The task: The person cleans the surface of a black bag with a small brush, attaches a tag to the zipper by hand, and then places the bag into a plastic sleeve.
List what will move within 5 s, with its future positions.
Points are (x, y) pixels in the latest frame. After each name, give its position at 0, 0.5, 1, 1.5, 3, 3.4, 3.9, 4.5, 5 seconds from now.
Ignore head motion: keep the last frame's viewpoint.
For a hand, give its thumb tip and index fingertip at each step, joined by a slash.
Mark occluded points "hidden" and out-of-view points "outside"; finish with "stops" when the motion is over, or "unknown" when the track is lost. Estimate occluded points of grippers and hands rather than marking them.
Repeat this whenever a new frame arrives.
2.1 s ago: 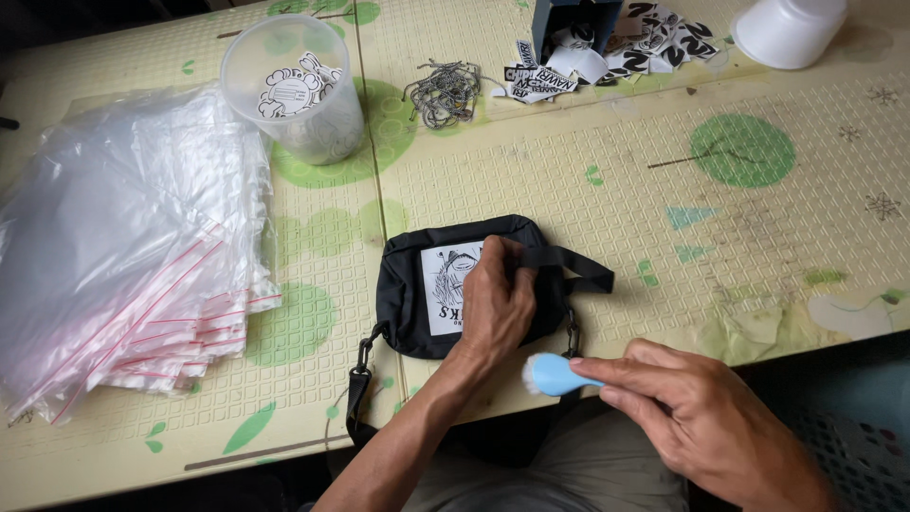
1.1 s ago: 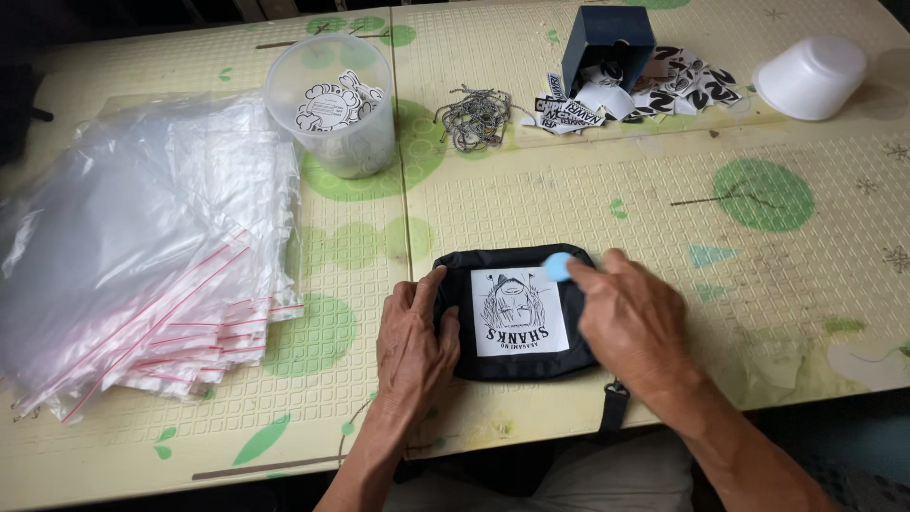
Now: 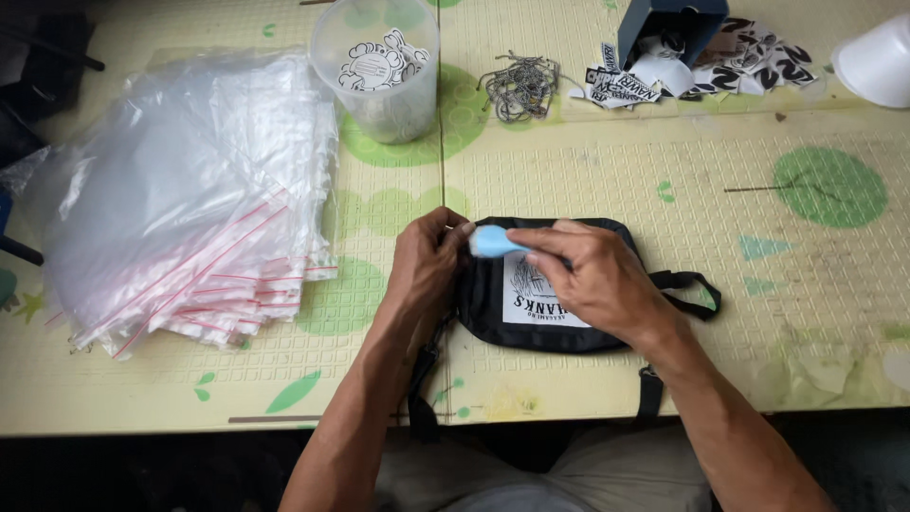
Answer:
small light blue brush: (512, 245) (514, 289) (509, 291) (505, 258) (569, 236) (586, 315) (621, 245) (644, 374) (633, 341)
left hand: (471, 226)/(471, 234) (475, 227)/(474, 230) (460, 276)/(462, 250) (456, 269)/(442, 267) (453, 275)/(475, 259) (450, 278)/(473, 258) stops
right hand: (533, 253)/(506, 236) (531, 294)/(504, 283) (522, 301)/(500, 283) (525, 271)/(500, 254) (577, 251)/(557, 227) (599, 318)/(576, 309) (636, 266)/(615, 237) (663, 383)/(614, 361) (663, 346)/(625, 338)

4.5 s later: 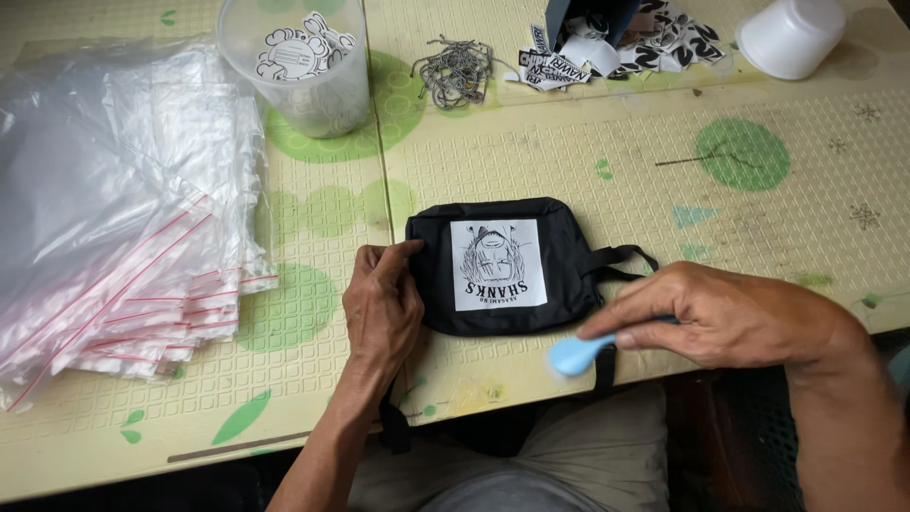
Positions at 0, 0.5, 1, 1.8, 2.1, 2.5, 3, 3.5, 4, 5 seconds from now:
small light blue brush: (597, 344) (584, 313) (573, 298) (441, 245) (463, 221) (503, 212) (605, 263) (547, 319) (746, 318) (593, 321)
left hand: (397, 273)/(418, 243) (399, 275)/(419, 242) (428, 226)/(404, 213) (475, 301)/(452, 266) (484, 301)/(448, 257) (481, 297)/(438, 252) (485, 297)/(434, 250) (448, 271)/(439, 249) (496, 341)/(462, 264) (480, 276)/(454, 289)
right hand: (615, 351)/(569, 335) (612, 314)/(576, 311) (590, 318)/(569, 285) (455, 248)/(435, 237) (477, 230)/(462, 209) (521, 227)/(498, 204) (630, 265)/(597, 261) (558, 335)/(530, 312) (749, 339)/(756, 303) (606, 350)/(590, 322)

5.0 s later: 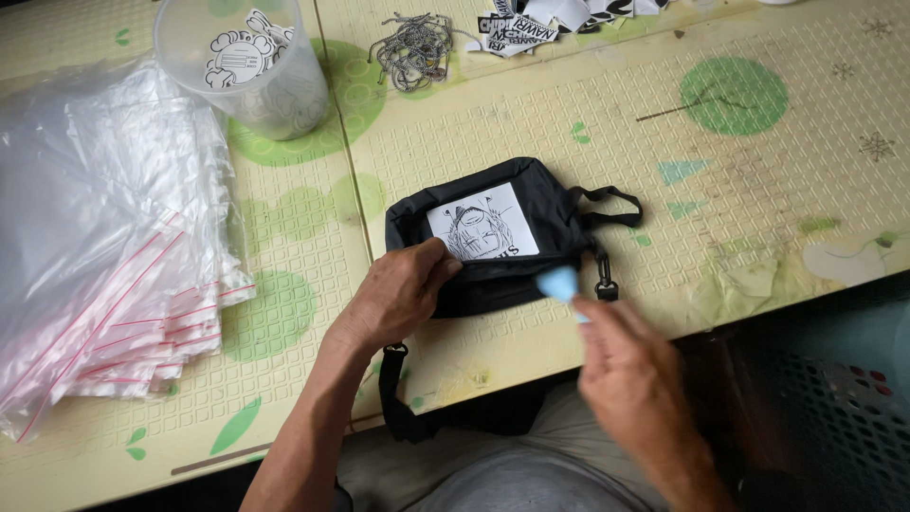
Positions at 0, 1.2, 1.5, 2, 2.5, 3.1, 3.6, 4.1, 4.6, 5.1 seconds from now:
small light blue brush: (572, 299) (543, 305) (684, 186) stops
left hand: (455, 263)/(431, 279) (442, 231)/(441, 261) (428, 297)/(430, 261) (439, 265)/(432, 273) (424, 247)/(424, 264) (414, 219)/(425, 262) (415, 220)/(426, 262) (425, 225)/(430, 262) (464, 257)/(419, 280) (502, 250)/(497, 248)
right hand: (589, 327)/(571, 299) (568, 338)/(556, 302) (699, 207)/(692, 186) (560, 268)/(563, 252) (412, 294)/(417, 279) (412, 290)/(405, 286) (412, 294)/(407, 297) (421, 295)/(422, 299) (599, 283)/(612, 286) (554, 254)/(564, 246)

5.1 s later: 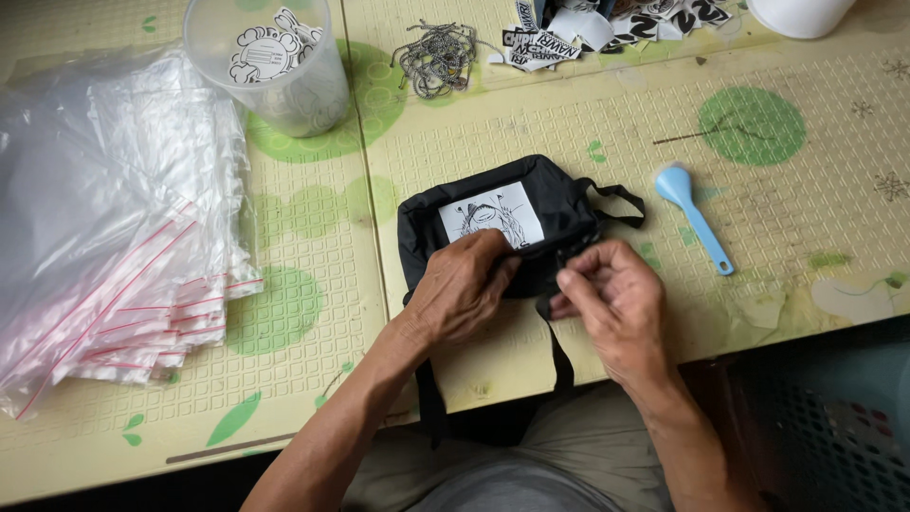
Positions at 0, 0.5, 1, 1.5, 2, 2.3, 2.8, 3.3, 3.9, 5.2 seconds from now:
black bag with white printed patch: (495, 235) (495, 235) (494, 232) (491, 228) (493, 225) (494, 224) (483, 217) (481, 224) stops
left hand: (512, 265)/(507, 263) (534, 292)/(513, 265) (527, 262)/(514, 239) (515, 265)/(504, 236) (509, 255)/(501, 237) (528, 260)/(506, 242) (494, 242)/(495, 248) (494, 261)/(484, 237) (495, 261)/(487, 230) (455, 291)/(463, 272)
right hand: (563, 272)/(573, 265) (566, 260)/(578, 227) (541, 270)/(567, 221) (540, 266)/(567, 208) (553, 254)/(568, 207) (557, 247)/(572, 203) (557, 242)/(561, 216) (556, 248)/(558, 218) (565, 247)/(557, 208) (572, 257)/(574, 241)

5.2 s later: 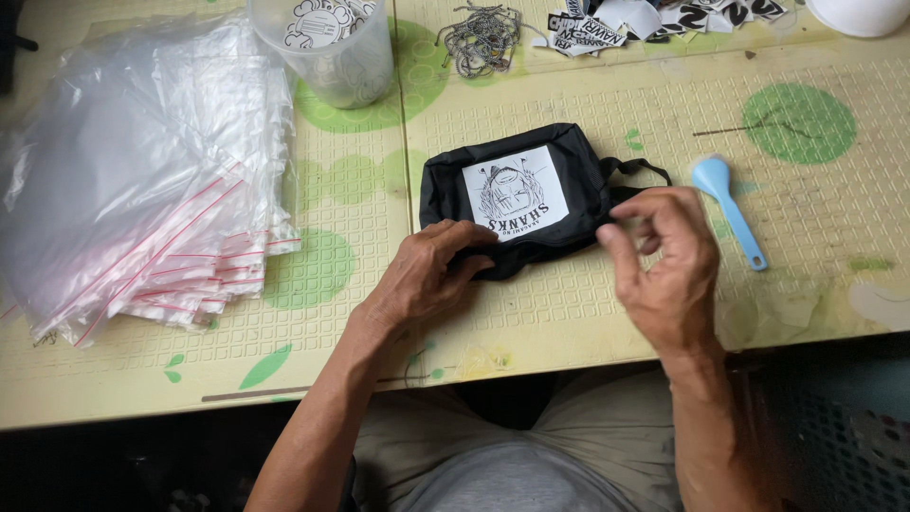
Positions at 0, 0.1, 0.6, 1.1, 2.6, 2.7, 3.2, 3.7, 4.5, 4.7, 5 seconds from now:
left hand: (485, 260)/(495, 242) (487, 261)/(497, 244) (487, 253)/(497, 243) (482, 262)/(495, 254) (440, 205)/(429, 173) (440, 205)/(429, 172) (487, 240)/(462, 149) (541, 243)/(518, 153) (526, 182)/(510, 148) (512, 167)/(501, 132) (499, 149)/(496, 125)
right hand: (605, 235)/(609, 217) (528, 266)/(526, 260) (497, 268)/(515, 262) (507, 259)/(518, 264) (504, 221)/(502, 175) (495, 229)/(502, 172) (495, 230)/(511, 162) (620, 68)/(617, 64) (615, 48)/(611, 37) stops

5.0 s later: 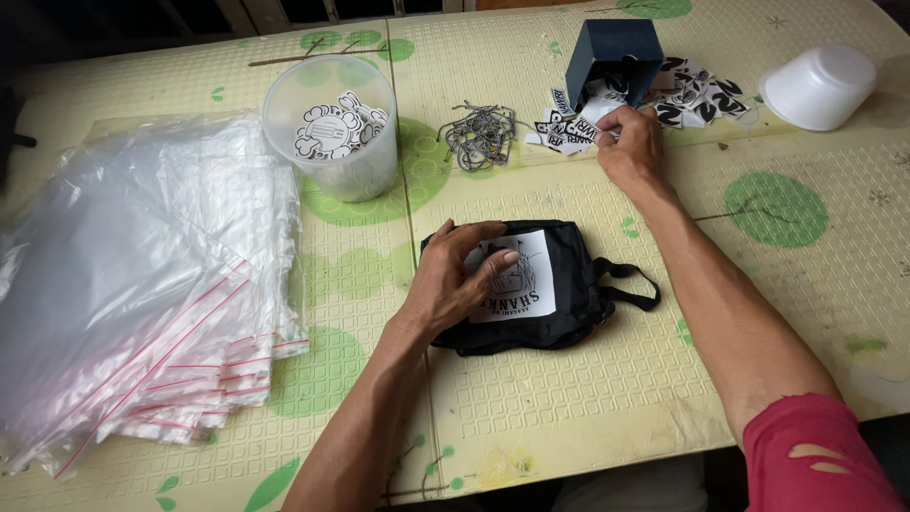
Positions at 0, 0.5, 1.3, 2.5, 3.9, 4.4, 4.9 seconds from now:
white NAWRI sticker: (586, 131) (582, 124) (490, 240) (490, 260) (488, 271) stops
small metal ball chain: hidden hidden hidden hidden (525, 131) (506, 135) (481, 110)
left hand: (513, 254)/(506, 228) (496, 233)/(487, 205) (473, 242)/(479, 228) (442, 223)/(429, 212) (448, 243)/(440, 235) (430, 214)/(422, 216) (424, 209)/(420, 214)
right hand: (604, 136)/(600, 128) (599, 126)/(592, 121) (512, 241)/(505, 227) (510, 265)/(506, 241) (597, 213)/(592, 199) (513, 140)/(512, 138) (490, 113)/(495, 112)

